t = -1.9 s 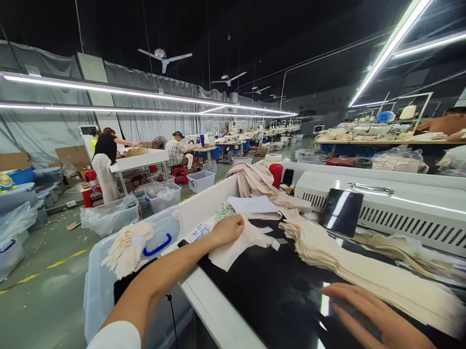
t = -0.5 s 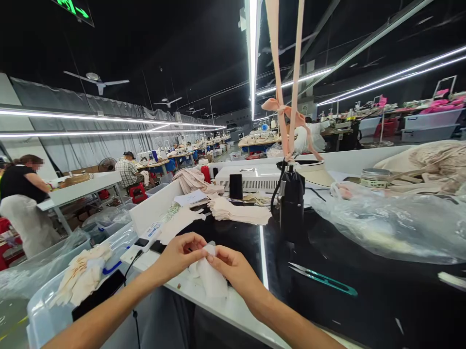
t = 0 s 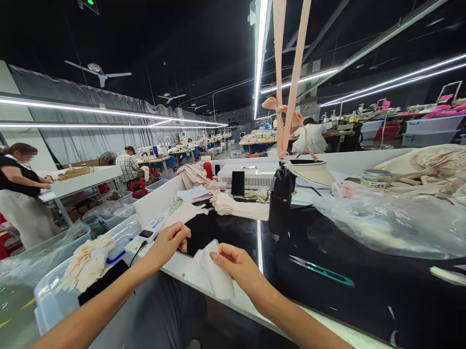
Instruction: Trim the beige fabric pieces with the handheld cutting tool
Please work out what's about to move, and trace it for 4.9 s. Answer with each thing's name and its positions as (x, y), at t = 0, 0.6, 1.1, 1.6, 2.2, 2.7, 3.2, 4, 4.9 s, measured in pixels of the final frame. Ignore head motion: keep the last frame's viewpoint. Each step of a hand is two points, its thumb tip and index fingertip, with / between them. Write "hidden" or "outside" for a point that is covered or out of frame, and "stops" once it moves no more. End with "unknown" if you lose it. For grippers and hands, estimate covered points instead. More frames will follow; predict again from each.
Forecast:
pale beige fabric piece: (216, 271) (210, 281) (213, 293) (215, 286) (219, 274) (227, 267) (231, 265) (230, 257) (229, 257)
left hand: (192, 228)/(188, 240) (113, 305)/(110, 305) (201, 266)/(202, 268) (214, 249)/(211, 260) (220, 237)/(214, 249) (195, 288)/(186, 284) (238, 244)/(235, 246) (239, 229)/(236, 240) (238, 229)/(233, 239)
right hand: (207, 251)/(209, 260) (196, 261)/(206, 271) (198, 269)/(207, 278) (212, 259)/(219, 271) (219, 246)/(224, 260) (233, 239)/(236, 253) (237, 238)/(239, 251) (236, 232)/(237, 240) (236, 234)/(238, 241)

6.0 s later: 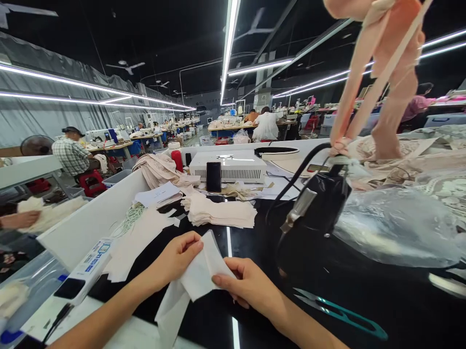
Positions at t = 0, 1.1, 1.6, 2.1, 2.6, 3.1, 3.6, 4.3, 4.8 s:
pale beige fabric piece: (195, 276) (212, 266) (205, 268) (206, 269) (204, 271) (203, 269) stops
black handheld electric cutting tool: (315, 215) (315, 215) (315, 215) (326, 217) (296, 226) (263, 235) (257, 237) stops
left hand: (209, 241)/(202, 253) (229, 296)/(228, 282) (231, 306)/(229, 296) (231, 314)/(230, 313) (235, 312)/(236, 328) (235, 309)/(240, 318) (236, 297)/(238, 304) (233, 303)/(243, 317) (231, 307)/(240, 315)
right hand: (209, 276)/(219, 284) (244, 243)/(223, 233) (253, 264)/(228, 256) (299, 234)/(333, 200) (263, 238)/(286, 220) (249, 254)/(263, 218) (245, 254)/(263, 220) (251, 253)/(265, 218) (246, 257)/(266, 219)

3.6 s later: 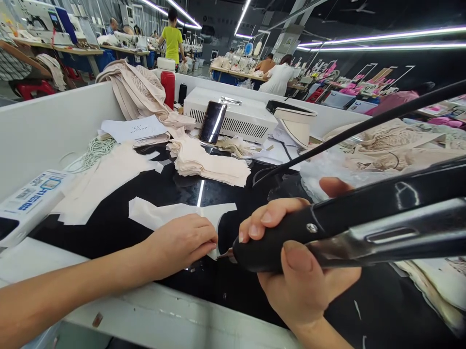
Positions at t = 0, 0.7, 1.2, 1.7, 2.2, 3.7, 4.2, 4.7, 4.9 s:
pale beige fabric piece: (185, 214) (184, 215) (182, 215) (179, 217) (178, 218) (179, 215) (179, 215) (178, 226) (180, 235)
left hand: (215, 244)/(215, 249) (212, 249)/(218, 259) (209, 252)/(216, 257) (204, 253)/(215, 254) (205, 252)/(217, 254) (199, 246)/(214, 255) (202, 250)/(218, 257) (195, 263)/(203, 280) (193, 275)/(209, 296)
right hand: (286, 232)/(328, 184) (291, 230)/(323, 180) (282, 235)/(330, 183) (290, 225)/(336, 179) (282, 226)/(324, 188) (282, 217)/(308, 201) (274, 221)/(297, 210) (297, 193)/(338, 184) (315, 185)/(345, 182)

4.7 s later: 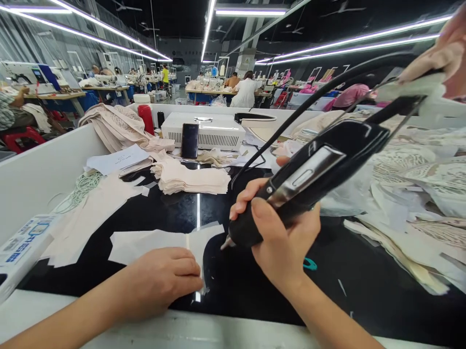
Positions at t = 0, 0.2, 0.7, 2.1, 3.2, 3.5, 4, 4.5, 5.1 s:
pale beige fabric piece: (169, 244) (170, 253) (160, 260) stops
black handheld electric cutting tool: (306, 179) (309, 179) (302, 188) (301, 183) (304, 188) (293, 189) (305, 191) (277, 185) (290, 186)
left hand: (189, 279)/(199, 295) (187, 291)/(205, 309) (217, 248)/(218, 248) (221, 246)/(220, 254) (225, 248)/(223, 254) (219, 250)/(221, 255) (206, 257)/(211, 261) stops
right hand: (242, 194)/(270, 182) (258, 185)/(281, 179) (249, 202)/(273, 194) (253, 195)/(276, 187) (254, 200)/(276, 193) (247, 200)/(270, 192) (251, 204)/(278, 191) (232, 200)/(255, 185) (245, 196)/(268, 183)

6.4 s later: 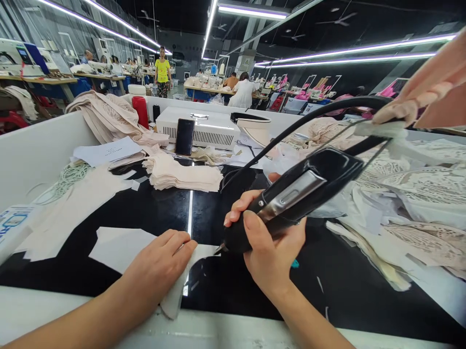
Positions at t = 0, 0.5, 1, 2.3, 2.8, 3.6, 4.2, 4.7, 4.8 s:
pale beige fabric piece: (149, 253) (151, 253) (153, 253) (156, 254) (158, 255) (159, 253) (161, 251) (158, 258) (158, 258)
black handheld electric cutting tool: (293, 197) (308, 210) (307, 217) (250, 196) (257, 200) (254, 177) (320, 203) (322, 211) (325, 211)
left hand: (181, 252)/(195, 248) (163, 273)/(186, 268) (199, 300)/(200, 260) (194, 298)/(196, 262) (190, 304)/(188, 270) (160, 277)/(182, 275) (185, 248)/(189, 250) (179, 249)/(195, 252) (178, 248)/(198, 248)
right hand: (237, 208)/(264, 197) (239, 221)/(274, 212) (232, 228)/(276, 209) (201, 206)/(232, 199) (201, 216)/(237, 196) (205, 198)/(234, 179) (249, 209)/(280, 191) (249, 216)/(280, 200) (253, 216)/(283, 198)

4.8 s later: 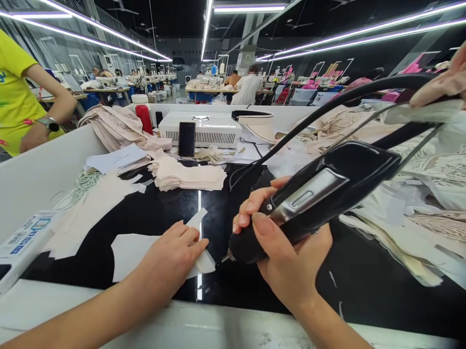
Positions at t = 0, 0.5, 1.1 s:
black handheld electric cutting tool: (313, 198) (308, 202) (287, 205)
left hand: (184, 246)/(204, 246) (186, 239)/(203, 239) (185, 261)/(193, 262)
right hand: (246, 208)/(275, 189) (237, 213)/(270, 203) (227, 215)/(259, 201)

